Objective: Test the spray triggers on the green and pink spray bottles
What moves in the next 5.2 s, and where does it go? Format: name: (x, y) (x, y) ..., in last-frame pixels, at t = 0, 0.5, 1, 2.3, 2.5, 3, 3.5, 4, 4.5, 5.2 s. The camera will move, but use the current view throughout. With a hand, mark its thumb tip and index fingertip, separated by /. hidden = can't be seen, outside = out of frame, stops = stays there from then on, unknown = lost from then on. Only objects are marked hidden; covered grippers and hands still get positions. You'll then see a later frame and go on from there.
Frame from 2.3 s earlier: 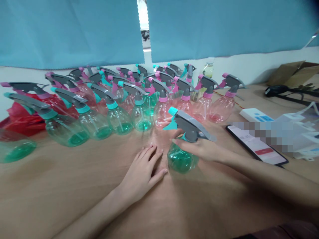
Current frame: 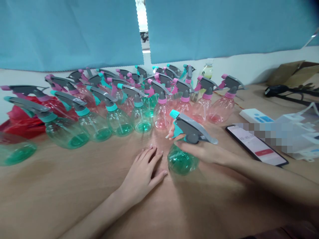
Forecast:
green spray bottle: (184, 146) (185, 145) (184, 144) outside (17, 172) (33, 149) (37, 142) (31, 137) stops
green spray bottle: (61, 127) (61, 127) (61, 127) (61, 127) (61, 127) (61, 127) (66, 134) (60, 147) (98, 171) (179, 164)
right hand: (177, 142)/(174, 142) (175, 144)/(165, 126) (173, 145)/(164, 124) outside (24, 161)/(38, 139) (41, 145)/(69, 119) (50, 143)/(70, 123) (46, 160)/(66, 136) (84, 195)/(102, 156) (162, 167)/(159, 143)

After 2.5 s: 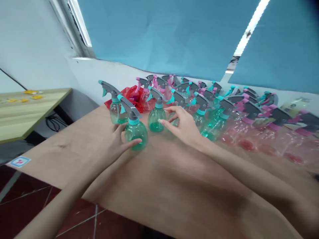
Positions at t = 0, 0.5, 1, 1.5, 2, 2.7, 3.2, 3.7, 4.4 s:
green spray bottle: (135, 128) (137, 116) (137, 113) (136, 109) stops
green spray bottle: (158, 113) (158, 113) (157, 114) (159, 122) (197, 151) (288, 179) (290, 172) (308, 170) (311, 168)
left hand: (141, 138)/(131, 126) (140, 124)/(132, 114) (141, 119)/(131, 111) (148, 132)/(140, 118) unknown
right hand: (160, 123)/(163, 112) (151, 116)/(162, 104) (151, 116)/(160, 107) (153, 127)/(162, 115) (193, 163)/(196, 141) (287, 173)/(277, 151) (291, 159)/(276, 141) (297, 161)/(293, 146) (298, 158)/(310, 156)

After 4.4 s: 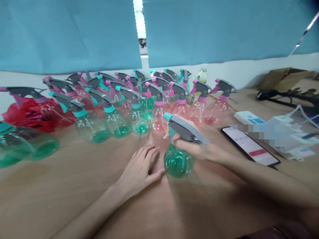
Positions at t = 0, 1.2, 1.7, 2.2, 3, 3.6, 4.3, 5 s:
left hand: (163, 170)/(161, 151) (161, 167)/(159, 151) (161, 165)/(160, 150) stops
right hand: (174, 142)/(178, 138) (167, 146)/(161, 128) (171, 146)/(165, 129) (172, 145)/(166, 128) (172, 146)/(165, 143) (174, 145)/(158, 131) unknown

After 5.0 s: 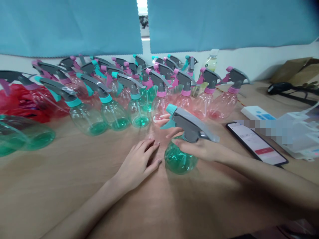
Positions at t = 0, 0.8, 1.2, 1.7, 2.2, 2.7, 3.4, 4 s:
right hand: (177, 141)/(156, 121) (177, 141)/(166, 139) (178, 143)/(158, 129) (177, 144)/(172, 139) (177, 142)/(174, 138) (178, 142)/(159, 126) (169, 140)/(159, 123) (172, 141)/(168, 137)

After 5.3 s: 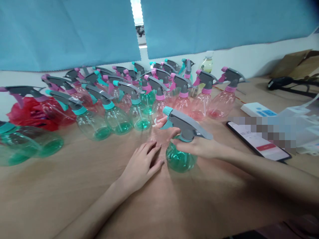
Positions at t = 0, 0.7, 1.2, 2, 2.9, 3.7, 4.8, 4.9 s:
right hand: (176, 144)/(174, 141) (173, 141)/(170, 134) (172, 140)/(172, 134) (174, 139)/(171, 140) (172, 138)/(172, 140) (175, 141)/(172, 143) (176, 141)/(160, 131) (175, 140)/(162, 132)

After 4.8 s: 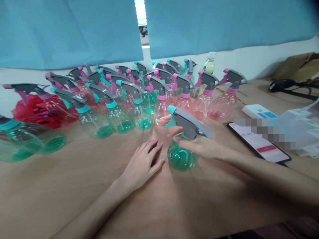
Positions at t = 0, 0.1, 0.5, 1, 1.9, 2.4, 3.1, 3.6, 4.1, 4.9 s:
green spray bottle: (184, 141) (184, 141) (183, 141) (170, 149) (59, 163) (60, 139) (65, 131) (62, 127) stops
green spray bottle: (92, 118) (92, 118) (92, 118) (92, 118) (92, 118) (92, 118) (91, 126) (104, 147) (156, 154) (193, 142)
left hand: (163, 159)/(163, 145) (163, 159)/(163, 146) (164, 159)/(164, 147) (158, 164)/(160, 150) (70, 173)/(50, 157) (70, 145)/(50, 135) (72, 137)/(54, 127) (103, 170)/(88, 146) (162, 176)/(149, 143) (184, 171)/(175, 140)
right hand: (177, 140)/(162, 130) (177, 140)/(164, 131) (175, 139)/(171, 134) (164, 146)/(150, 128) (58, 162)/(66, 137) (83, 133)/(98, 112) (80, 131)/(97, 117) (89, 159)/(111, 140) (144, 165)/(148, 142) (187, 136)/(171, 122)

